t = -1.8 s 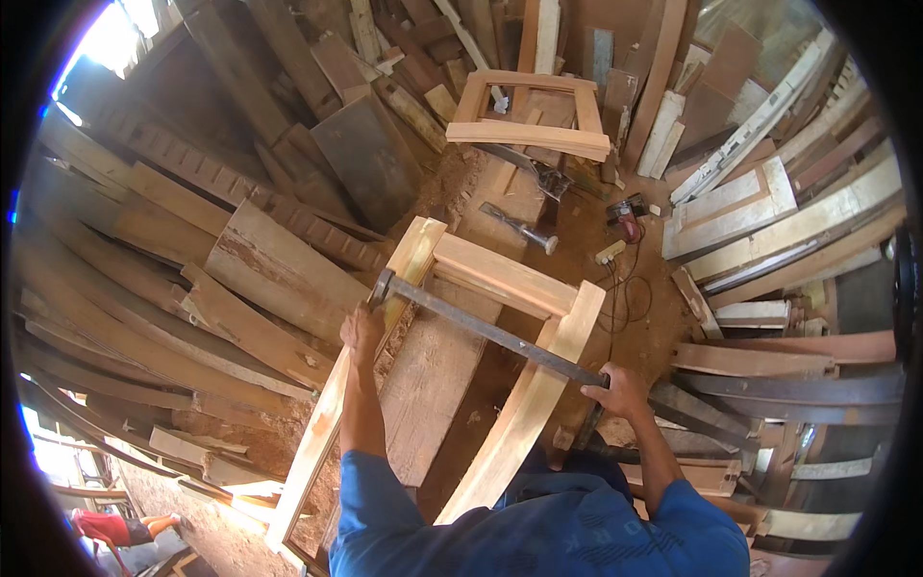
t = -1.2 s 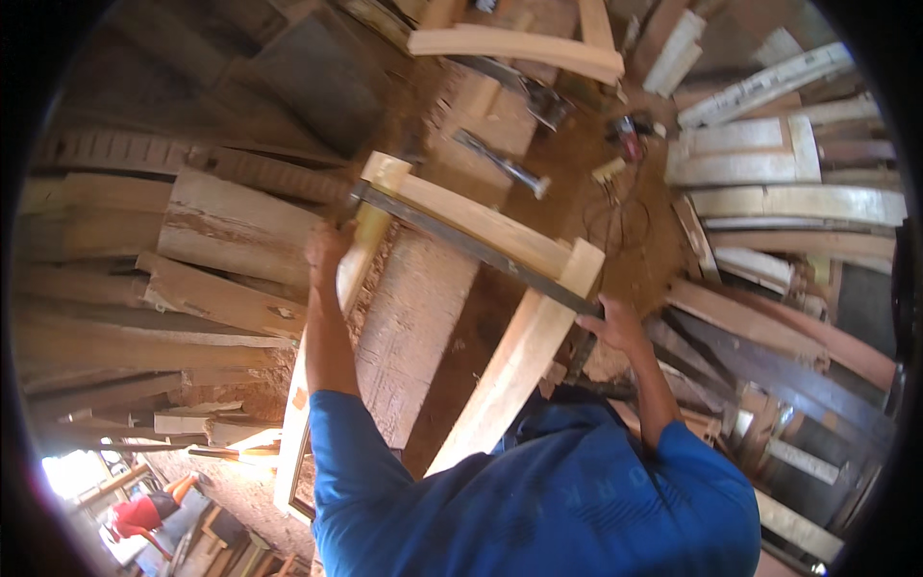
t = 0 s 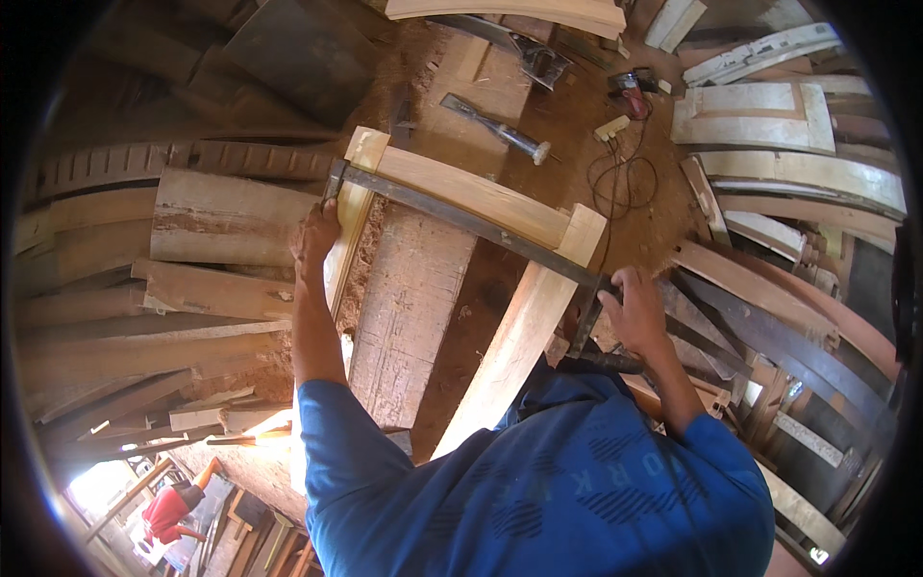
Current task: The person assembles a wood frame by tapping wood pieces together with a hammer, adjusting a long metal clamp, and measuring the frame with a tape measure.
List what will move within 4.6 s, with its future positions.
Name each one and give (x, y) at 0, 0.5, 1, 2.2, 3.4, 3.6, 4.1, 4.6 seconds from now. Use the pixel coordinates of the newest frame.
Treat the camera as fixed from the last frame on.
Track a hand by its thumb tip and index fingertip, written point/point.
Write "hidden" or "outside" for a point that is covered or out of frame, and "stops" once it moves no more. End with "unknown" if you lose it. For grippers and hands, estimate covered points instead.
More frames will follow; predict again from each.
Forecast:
right hand: (599, 296)/(621, 274) (587, 366)/(598, 352) (577, 344)/(583, 343) (583, 364)/(590, 356) (588, 370)/(601, 348) (591, 375)/(595, 351) (588, 380)/(589, 354) (592, 381)/(592, 361)

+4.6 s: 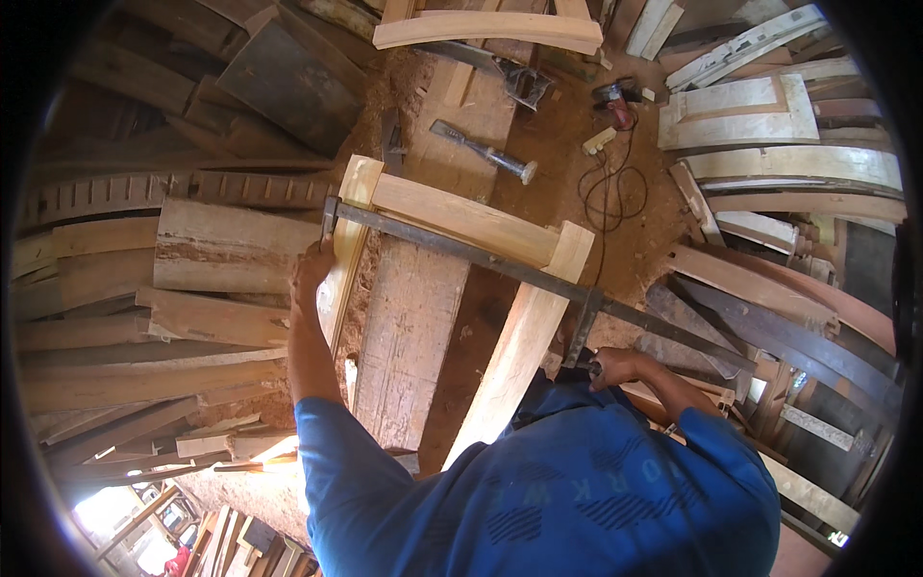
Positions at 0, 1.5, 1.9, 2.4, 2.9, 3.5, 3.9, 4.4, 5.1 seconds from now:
long metal bar clamp: (513, 270) (498, 255) (482, 245) (495, 249) (468, 233) (489, 261) stops
long rectangular wood frame: (466, 221) (466, 221) (466, 221) (466, 221) (466, 221) (466, 221) (466, 221) (447, 217) (452, 216)
wooden-handled hammer: hidden hidden hidden hidden (369, 553) (364, 534) (378, 366) (651, 254) (626, 226)
left hand: (327, 238)/(320, 244) (321, 253)/(310, 271) (373, 317)/(391, 320) (382, 338)/(396, 333) (387, 442)/(372, 452) (379, 513)/(381, 515) (438, 380)/(423, 364) (501, 209)/(496, 199) (501, 204)/(479, 179)
right hand: (593, 392)/(591, 372) (574, 273)/(584, 275) (567, 279)/(573, 272) (564, 276)/(575, 270) (558, 251)/(569, 236) (431, 384)/(432, 359) (412, 370)/(406, 346) (657, 259)/(649, 258) (632, 253)/(631, 228)

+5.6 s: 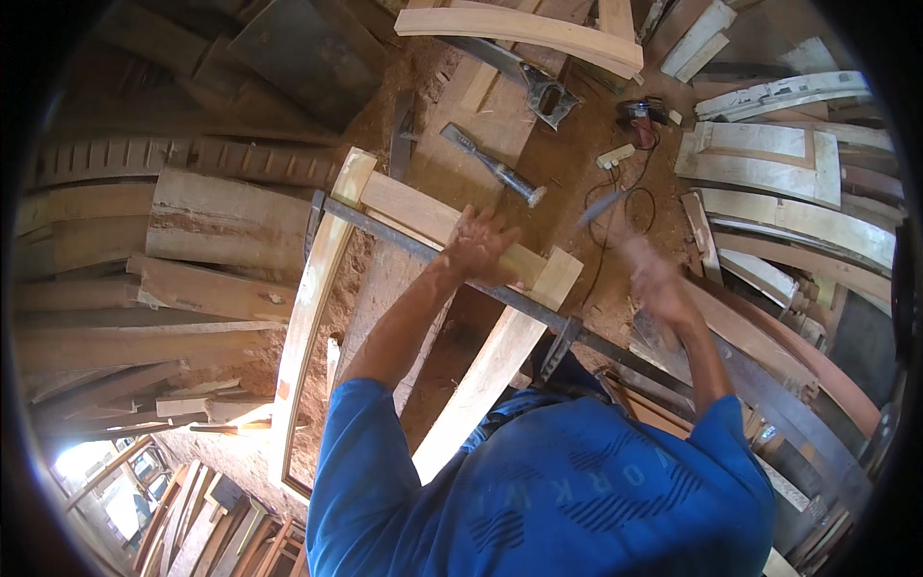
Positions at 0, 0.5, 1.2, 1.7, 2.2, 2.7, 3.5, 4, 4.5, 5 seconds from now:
long metal bar clamp: (498, 291) (498, 291) (498, 291) (498, 291) (498, 291) (498, 291) (463, 270) (457, 270) (501, 278) (498, 278)
wooden-handled hammer: (633, 257) (612, 279) (647, 241) (607, 224) (525, 204) (457, 178) (516, 144) (517, 139) (525, 145) (525, 145)
left hand: (512, 279)/(513, 236) (508, 277)/(511, 237) (510, 278)/(509, 238) (509, 279)/(507, 230) (374, 205)/(330, 183) (374, 195)/(343, 177) (328, 222)/(320, 223) (318, 241)/(313, 241) (312, 239)/(308, 242) (311, 235)/(307, 241)
right hand: (638, 272)/(635, 242) (630, 281)/(627, 253) (646, 263)/(646, 234) (609, 255)/(607, 221) (537, 220)/(533, 184) (459, 185)/(456, 161) (515, 162)/(518, 138) (533, 153)/(536, 130) (576, 393)/(583, 378) (565, 401)/(571, 382)

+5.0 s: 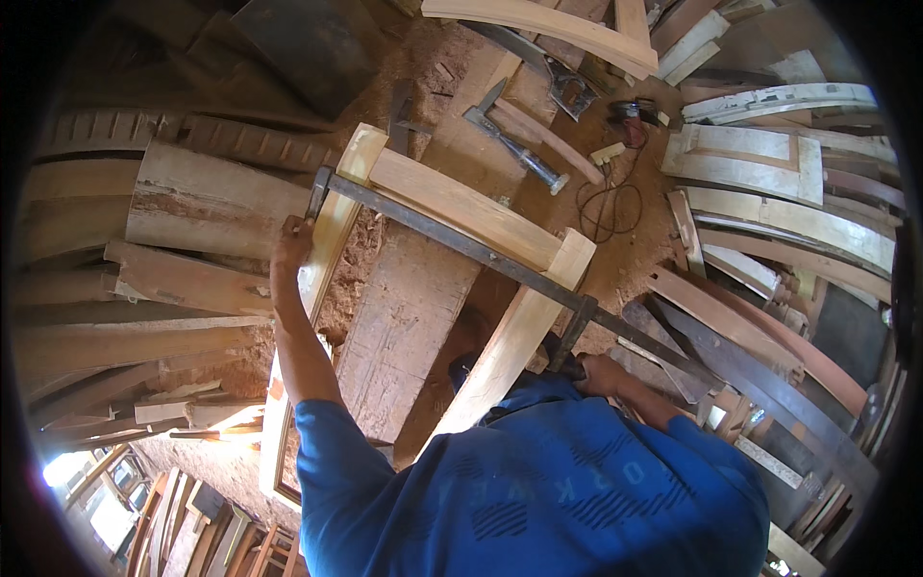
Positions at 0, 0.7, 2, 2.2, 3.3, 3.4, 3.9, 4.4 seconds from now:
long metal bar clamp: (508, 267) (501, 259) (492, 271) (492, 268) (478, 251) (478, 252) (477, 250) (507, 274)
long rectangular wood frame: (466, 208) (466, 208) (459, 208) (459, 205) (435, 203) stops
wooden-handled hammer: (542, 134) (542, 134) (542, 134) (542, 134) (443, 167) (401, 191) (412, 185) (467, 165)
left hand: (308, 223)/(302, 229) (313, 226)/(305, 231) (375, 174)/(344, 154) (376, 175)/(346, 154) (318, 226)/(314, 217) (317, 228)/(313, 220) (320, 226)/(317, 215) (382, 172)/(348, 154)
right hand: (575, 389)/(579, 370) (579, 378)/(581, 362) (579, 390)/(579, 379) (578, 390)/(578, 378) (460, 187)/(450, 142) (424, 205)/(402, 164) (412, 185)/(401, 152) (475, 168)/(467, 150)

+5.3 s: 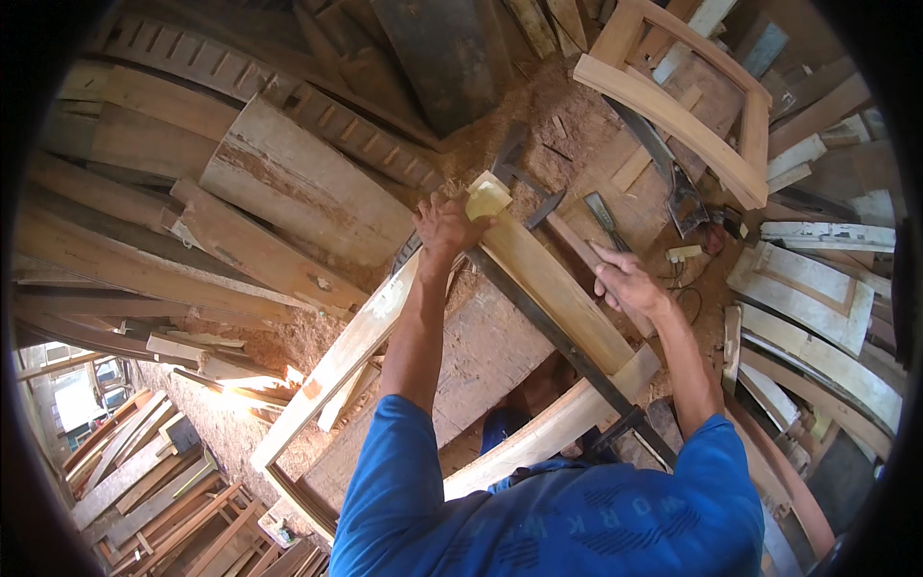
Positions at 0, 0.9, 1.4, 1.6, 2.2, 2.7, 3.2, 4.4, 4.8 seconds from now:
wooden-handled hammer: (586, 255) (651, 240) (668, 291) (679, 334) (704, 374) (711, 354) (683, 377) (660, 425) (646, 289)
left hand: (496, 222)/(465, 191) (467, 213)/(452, 193) (511, 270)/(498, 227) (567, 320)/(584, 278) (580, 338)/(600, 297) (589, 354)/(599, 317) (588, 350)/(602, 315) (612, 361)/(615, 325) (601, 333)/(595, 310)
right hand: (597, 265)/(591, 243) (648, 250)/(658, 237) (666, 320)/(664, 306) (683, 359)/(685, 332) (701, 391)/(707, 369) (711, 378)/(718, 352) (688, 392)/(693, 368) (660, 427)/(656, 411) (646, 314)/(650, 284)

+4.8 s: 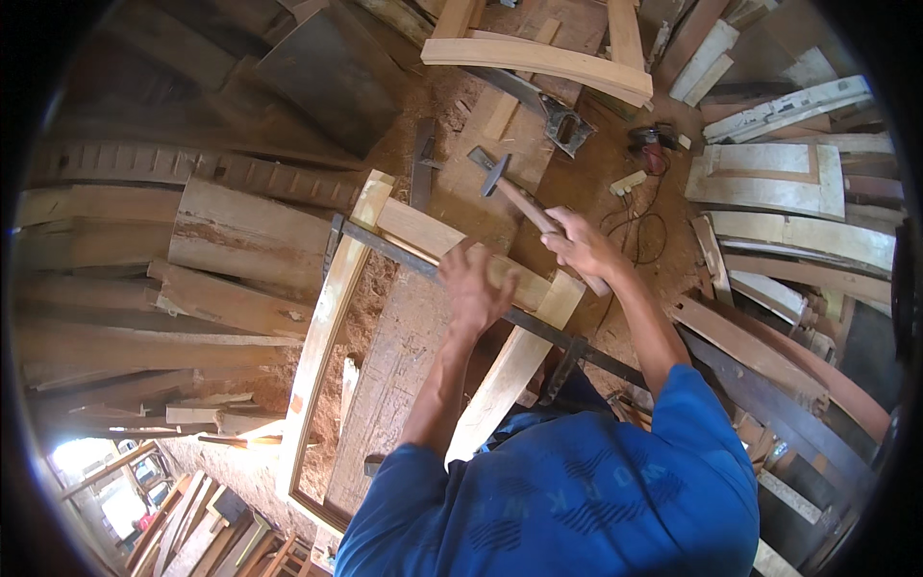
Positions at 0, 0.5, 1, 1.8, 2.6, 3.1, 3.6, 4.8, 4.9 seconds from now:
wooden-handled hammer: (538, 218) (564, 268) (524, 232) (518, 242) (518, 242) (518, 242) (511, 232) (438, 233) (432, 232)
left hand: (508, 274)/(493, 254) (508, 371)/(497, 349) (519, 367)/(497, 339) (479, 400)/(470, 387) (401, 379)/(417, 362) (474, 336)/(475, 326) (384, 241)/(383, 237) (372, 220)/(370, 217) (372, 220)/(371, 218)
right hand: (547, 240)/(545, 212) (580, 282)/(566, 253) (534, 253)/(524, 225) (452, 321)/(450, 309) (433, 365)/(434, 357) (484, 327)/(485, 314) (529, 250)/(535, 230) (460, 256)/(465, 224) (455, 255)/(457, 221)

